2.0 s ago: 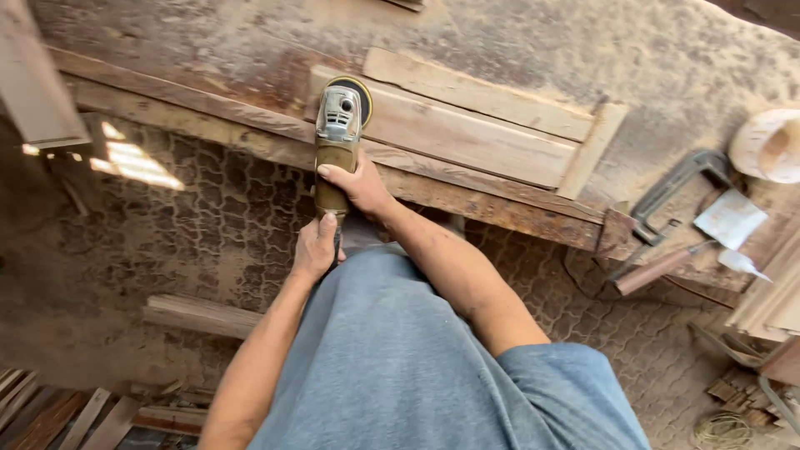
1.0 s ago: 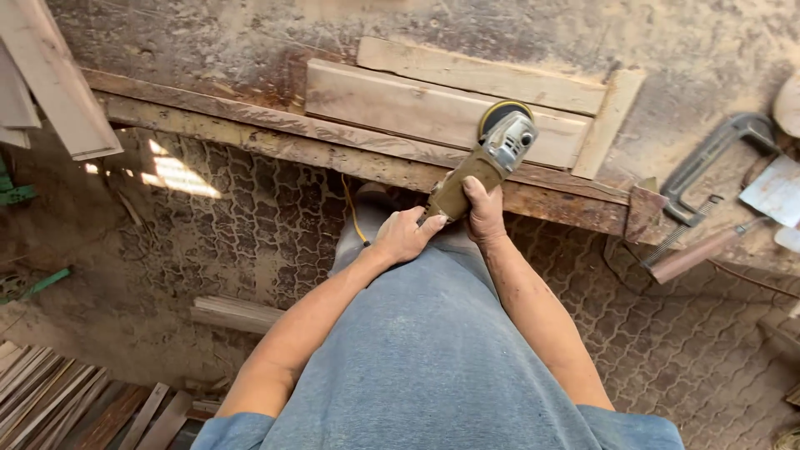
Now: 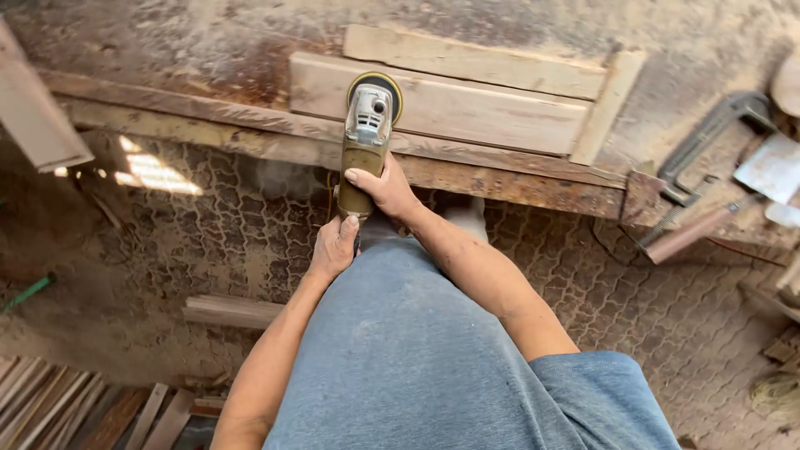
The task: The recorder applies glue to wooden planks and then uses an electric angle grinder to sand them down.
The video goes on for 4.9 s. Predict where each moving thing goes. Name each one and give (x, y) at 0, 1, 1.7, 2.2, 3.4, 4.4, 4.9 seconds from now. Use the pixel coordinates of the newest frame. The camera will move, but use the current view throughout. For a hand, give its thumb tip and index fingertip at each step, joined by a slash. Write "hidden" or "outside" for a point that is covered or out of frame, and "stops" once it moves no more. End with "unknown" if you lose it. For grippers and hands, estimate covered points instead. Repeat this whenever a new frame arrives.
angle grinder with yellow sanding disc: (365, 146) (436, 168) (367, 164) (278, 164) (504, 177) (369, 143) (364, 161)
left hand: (352, 216)/(358, 223) (406, 231)/(393, 232) (340, 226)/(339, 229) (275, 232)/(300, 238) (463, 228)/(440, 228) (356, 217)/(361, 224) (388, 197)/(361, 147)
right hand: (348, 174)/(353, 155) (420, 191)/(412, 180) (338, 190)/(338, 176) (263, 194)/(267, 176) (488, 196)/(480, 181) (347, 176)/(346, 170) (393, 214)/(392, 168)

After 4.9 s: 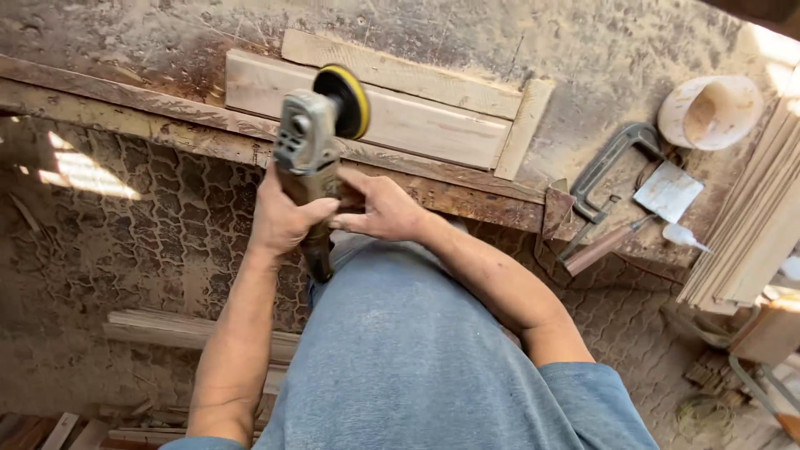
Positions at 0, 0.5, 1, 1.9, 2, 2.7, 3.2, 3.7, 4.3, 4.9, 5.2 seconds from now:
angle grinder with yellow sanding disc: (310, 169) (192, 247) (182, 263) (222, 228) (224, 227) (219, 234) (277, 172) (292, 148) (294, 135) (298, 137) (301, 134)
wide smooth wooden plank: (378, 114) (347, 96) (321, 73) (273, 87) (273, 87) (307, 102) (320, 84) (329, 89) (331, 88) stops
left hand: (333, 204)/(307, 155) (225, 260)/(188, 233) (213, 273)/(183, 249) (231, 214)/(220, 224) (232, 216)/(221, 225) (239, 234)/(217, 228) (297, 189)/(270, 175) (312, 164)/(282, 157) (319, 155)/(287, 149) stops
right hand: (339, 220)/(339, 176) (456, 137)/(481, 107) (430, 106)/(455, 82) (316, 230)/(306, 207) (314, 238)/(295, 203) (316, 96)/(327, 77) (397, 126)/(407, 112) (401, 138)/(413, 126) stops

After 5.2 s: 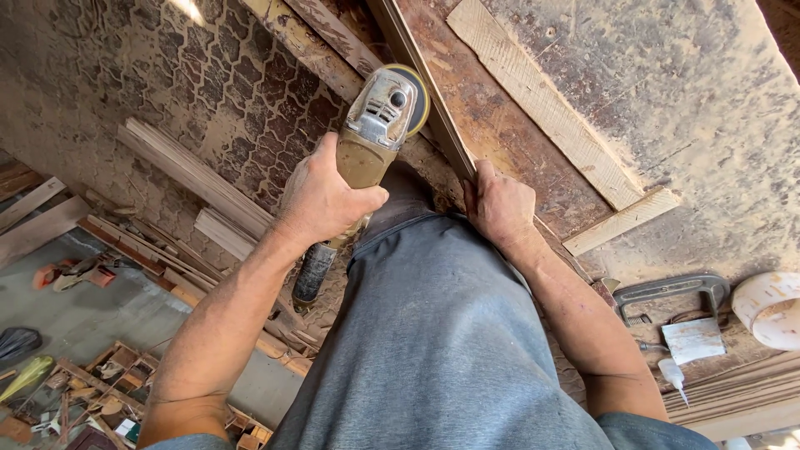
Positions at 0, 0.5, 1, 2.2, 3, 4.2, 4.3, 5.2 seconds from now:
angle grinder with yellow sanding disc: (368, 150) (373, 156) (380, 164) (369, 143) (380, 147) (382, 147) (391, 162) (408, 111)
wide smooth wooden plank: (438, 100) (442, 105) (445, 109) (439, 98) (445, 101) (448, 102) (453, 112) (466, 108)
left hand: (378, 194)/(348, 148) (382, 202)/(356, 153) (387, 208)/(360, 162) (379, 191)/(351, 147) (387, 193)/(361, 148) (389, 193)/(363, 147) (396, 208)/(370, 158) (407, 149)/(385, 99)
right hand: (465, 182)/(483, 178) (467, 181)/(486, 177) (467, 181)/(486, 177) (469, 180)/(486, 174) (470, 180)/(488, 175) (470, 181)/(488, 174) (472, 180)/(489, 175) (496, 165)/(522, 174)

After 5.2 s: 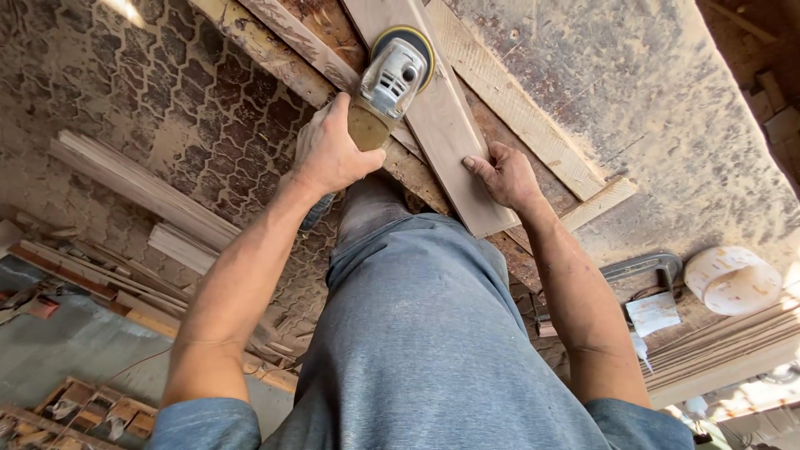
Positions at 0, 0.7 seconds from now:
angle grinder with yellow sanding disc: (378, 112) (399, 155)
wide smooth wooden plank: (432, 106) (423, 72)
left hand: (380, 150)/(353, 101) (386, 185)/(376, 139)

